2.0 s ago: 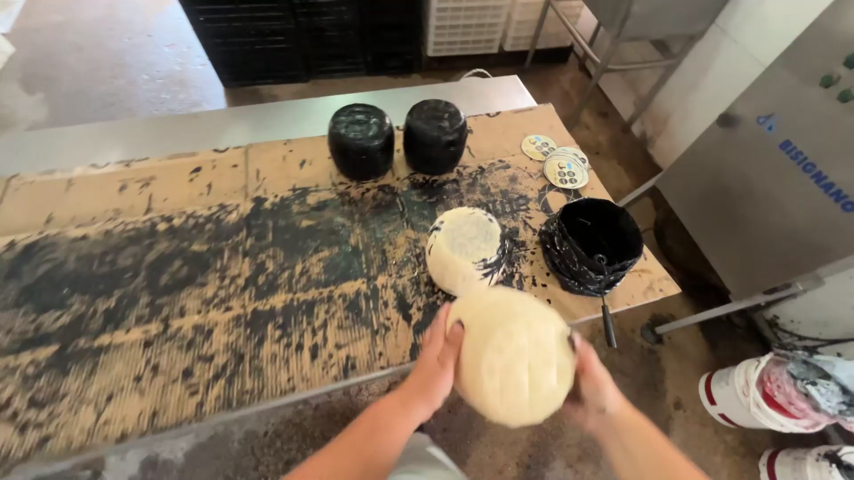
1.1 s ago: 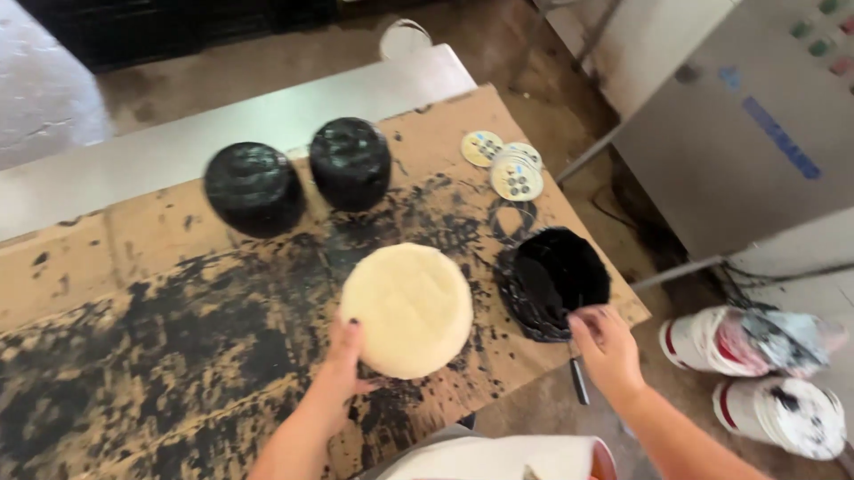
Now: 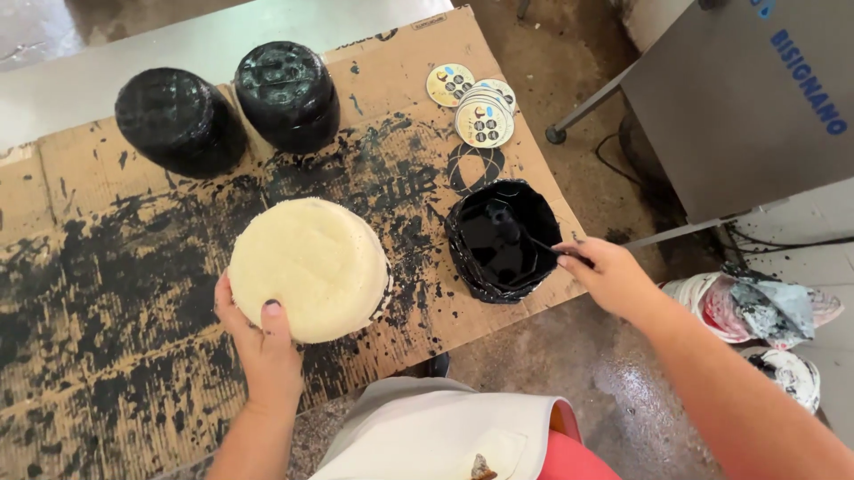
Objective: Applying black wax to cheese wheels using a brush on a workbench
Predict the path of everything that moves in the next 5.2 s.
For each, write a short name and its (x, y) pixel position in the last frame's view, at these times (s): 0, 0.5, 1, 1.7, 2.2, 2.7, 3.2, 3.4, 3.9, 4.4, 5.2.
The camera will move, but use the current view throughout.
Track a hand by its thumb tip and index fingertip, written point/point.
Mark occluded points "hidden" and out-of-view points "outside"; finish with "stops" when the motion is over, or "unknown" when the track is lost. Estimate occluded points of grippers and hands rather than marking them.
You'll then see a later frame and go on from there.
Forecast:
pale yellow cheese wheel: (307, 269) (309, 274) (309, 274) (312, 273) (311, 273) (311, 277) (310, 278) (309, 279) (298, 283) (291, 281) (291, 281)
small black paint roller: (510, 227) (503, 228) (524, 243) (489, 243) (487, 248) (502, 247) (451, 237) (388, 262) (368, 282) (296, 332) (365, 224)
left hand: (269, 307)/(229, 276) (266, 307)/(231, 279) (272, 308)/(233, 277) (269, 307)/(233, 276) (271, 305)/(234, 274) (272, 306)/(233, 275) (271, 305)/(233, 277) (269, 305)/(233, 277) (231, 316)/(223, 273) (199, 345)/(215, 306) (219, 290)/(215, 236)
right hand: (564, 261)/(555, 253) (535, 256)/(533, 258) (577, 262)/(571, 250) (537, 263)/(529, 254) (537, 269)/(528, 261) (549, 275)/(541, 267) (525, 287)/(516, 271) (473, 309)/(460, 294) (450, 331)/(438, 314) (378, 375)/(371, 357) (424, 273)/(416, 254)

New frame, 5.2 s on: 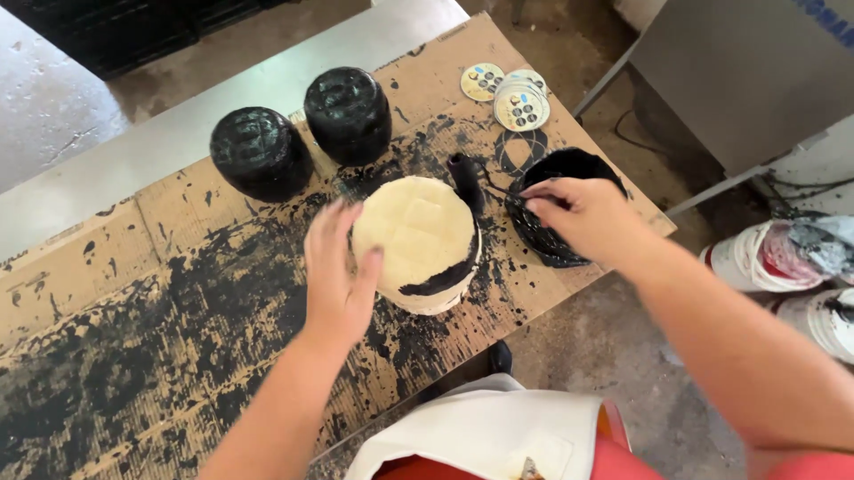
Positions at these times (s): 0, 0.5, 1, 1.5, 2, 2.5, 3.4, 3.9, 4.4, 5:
pale yellow cheese wheel: (415, 240) (425, 236) (426, 236) (434, 237) (426, 239) (427, 239) (429, 236) (429, 237) (426, 237) (418, 239)
small black paint roller: (467, 184) (483, 219) (490, 222) (485, 252) (488, 229) (489, 261) (480, 253) (480, 229) (480, 225) (485, 269)
left hand: (374, 243)/(358, 203) (413, 218)/(411, 180) (414, 215)/(408, 179) (420, 215)/(413, 191) (410, 217)/(399, 195) (408, 216)/(396, 194) (410, 211)/(398, 190) (410, 214)/(396, 190) (406, 211)/(397, 191) (403, 224)/(402, 188)
right hand: (532, 212)/(521, 198) (533, 276)/(527, 260) (532, 277)/(528, 265) (531, 306)/(523, 300) (531, 280)/(524, 268) (543, 307)/(536, 294) (524, 304)/(520, 303) (519, 283)/(512, 279) (522, 289)/(516, 276) (521, 326)/(517, 313)

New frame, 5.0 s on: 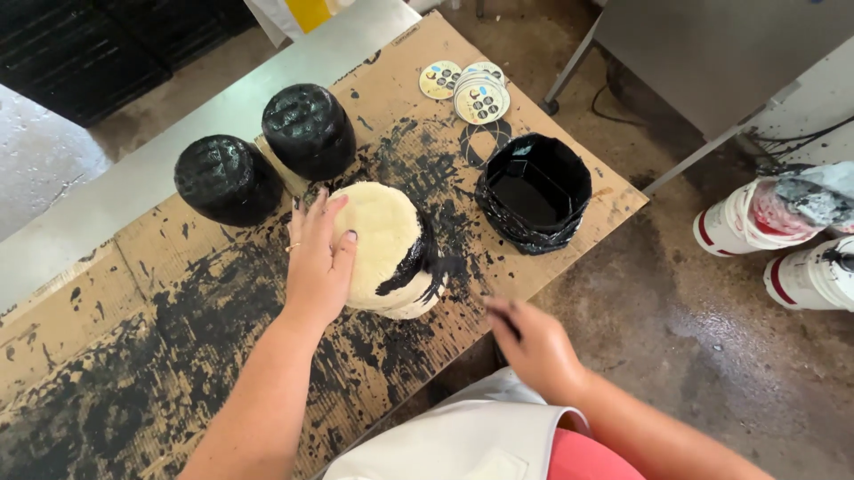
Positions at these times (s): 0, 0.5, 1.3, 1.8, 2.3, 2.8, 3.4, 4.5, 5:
pale yellow cheese wheel: (370, 247) (376, 252) (379, 239) (385, 234) (386, 238) (379, 244) (367, 250) stops
small black paint roller: (444, 267) (438, 217) (443, 245) (436, 292) (440, 249) (445, 257) (431, 273) (425, 216) (441, 229)
left hand: (351, 234)/(345, 198) (379, 268)/(360, 228) (382, 244)/(376, 224) (387, 240)/(380, 222) (384, 244)/(376, 223) (386, 243)/(369, 216) (373, 261)/(369, 223) (374, 262)/(372, 230) (381, 261)/(380, 232)
right hand: (486, 319)/(482, 306) (486, 270)/(480, 258) (489, 293)/(491, 301) (490, 330)/(480, 325) (486, 297)/(478, 293) (489, 307)/(484, 302) (481, 326)/(487, 324) (479, 266)/(474, 257) (482, 282)/(475, 281)

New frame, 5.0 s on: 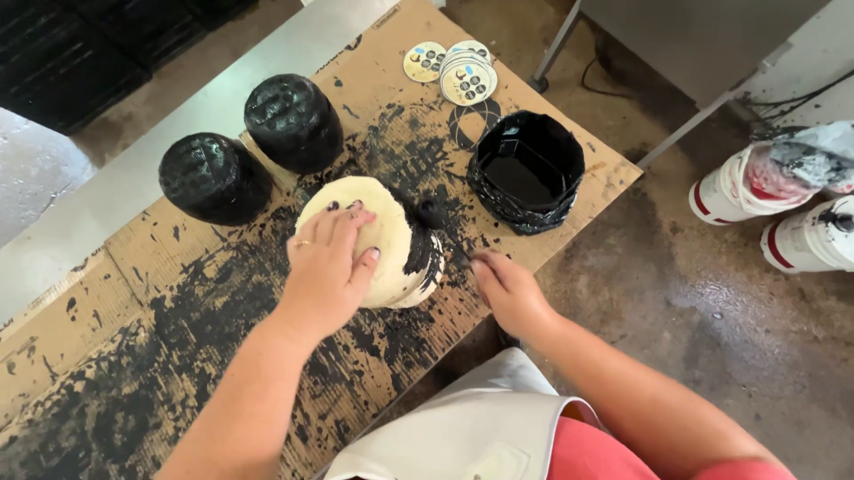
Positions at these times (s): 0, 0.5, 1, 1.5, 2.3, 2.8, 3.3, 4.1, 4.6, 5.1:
small black paint roller: (431, 216) (434, 220) (434, 235) (433, 254) (405, 200) (404, 191) (449, 214) (405, 207) (410, 200) (410, 187)
left hand: (371, 251)/(369, 222) (372, 245)/(369, 217) (374, 254)/(366, 221) (388, 266)/(370, 216) (391, 229)/(354, 208) (385, 226)/(350, 207) (380, 230)/(346, 205) (360, 224)/(346, 207) stops
right hand: (476, 267)/(469, 266) (468, 263)/(455, 262) (471, 283)/(459, 297) (476, 299)/(472, 330) (446, 233)/(450, 259) (450, 228)/(448, 243) (507, 248)/(498, 257) (461, 259)/(448, 254) (462, 246)/(453, 254) (473, 226)/(456, 229)

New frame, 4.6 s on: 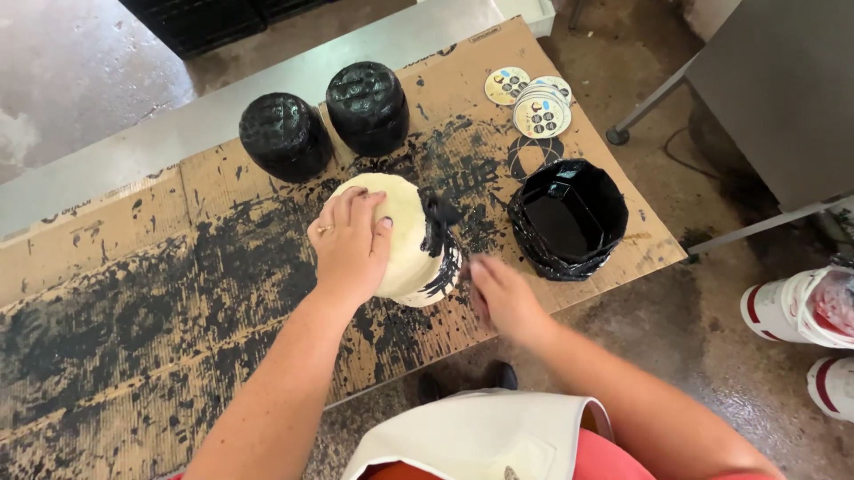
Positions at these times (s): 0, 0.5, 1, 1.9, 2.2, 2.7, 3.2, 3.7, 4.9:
small black paint roller: (442, 211) (445, 199) (419, 200) (452, 232) (450, 263) (449, 242) (449, 255) (462, 211) (427, 234)
right hand: (475, 268)/(465, 272) (491, 253)/(475, 251) (459, 262)/(448, 257) (478, 267)/(469, 281) (479, 307)/(467, 328) (478, 284)/(468, 306) (490, 303)/(477, 311) (520, 254)/(504, 237) (461, 306)/(451, 287)

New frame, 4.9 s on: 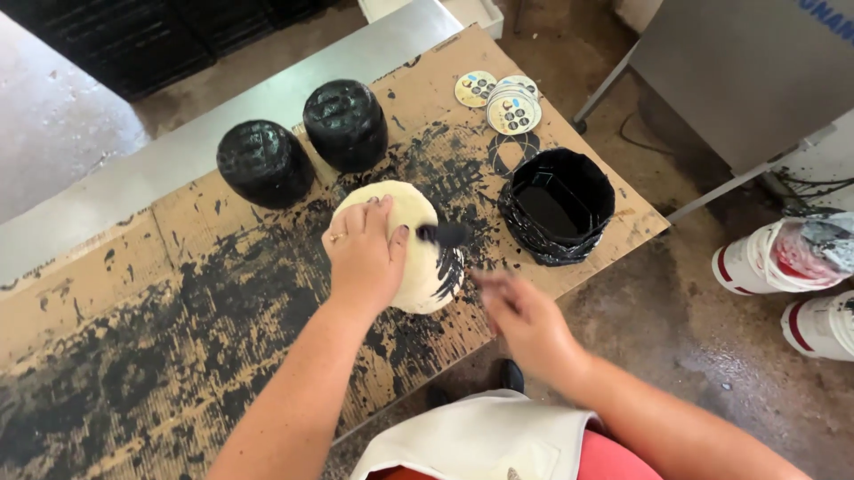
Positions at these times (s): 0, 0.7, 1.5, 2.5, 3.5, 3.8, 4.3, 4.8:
pale yellow cheese wheel: (387, 241) (390, 242) (393, 245) (408, 227) (408, 232) stops
small black paint roller: (443, 235) (460, 226) (451, 279) (488, 270) (459, 242) (437, 288) (463, 218) (452, 215)
left hand: (404, 225)/(390, 204) (411, 245)/(403, 218) (414, 247)/(406, 220) (425, 268)/(404, 216) (430, 265)/(409, 218) (428, 261)/(409, 215) (424, 259)/(409, 217) (414, 256)/(408, 216)
right hand: (487, 300)/(474, 283) (486, 276)/(480, 265) (471, 346)/(467, 333) (541, 294)/(537, 287) (510, 222)/(502, 219) (483, 265)/(480, 264) (514, 192)/(513, 198) (498, 176)/(502, 184)

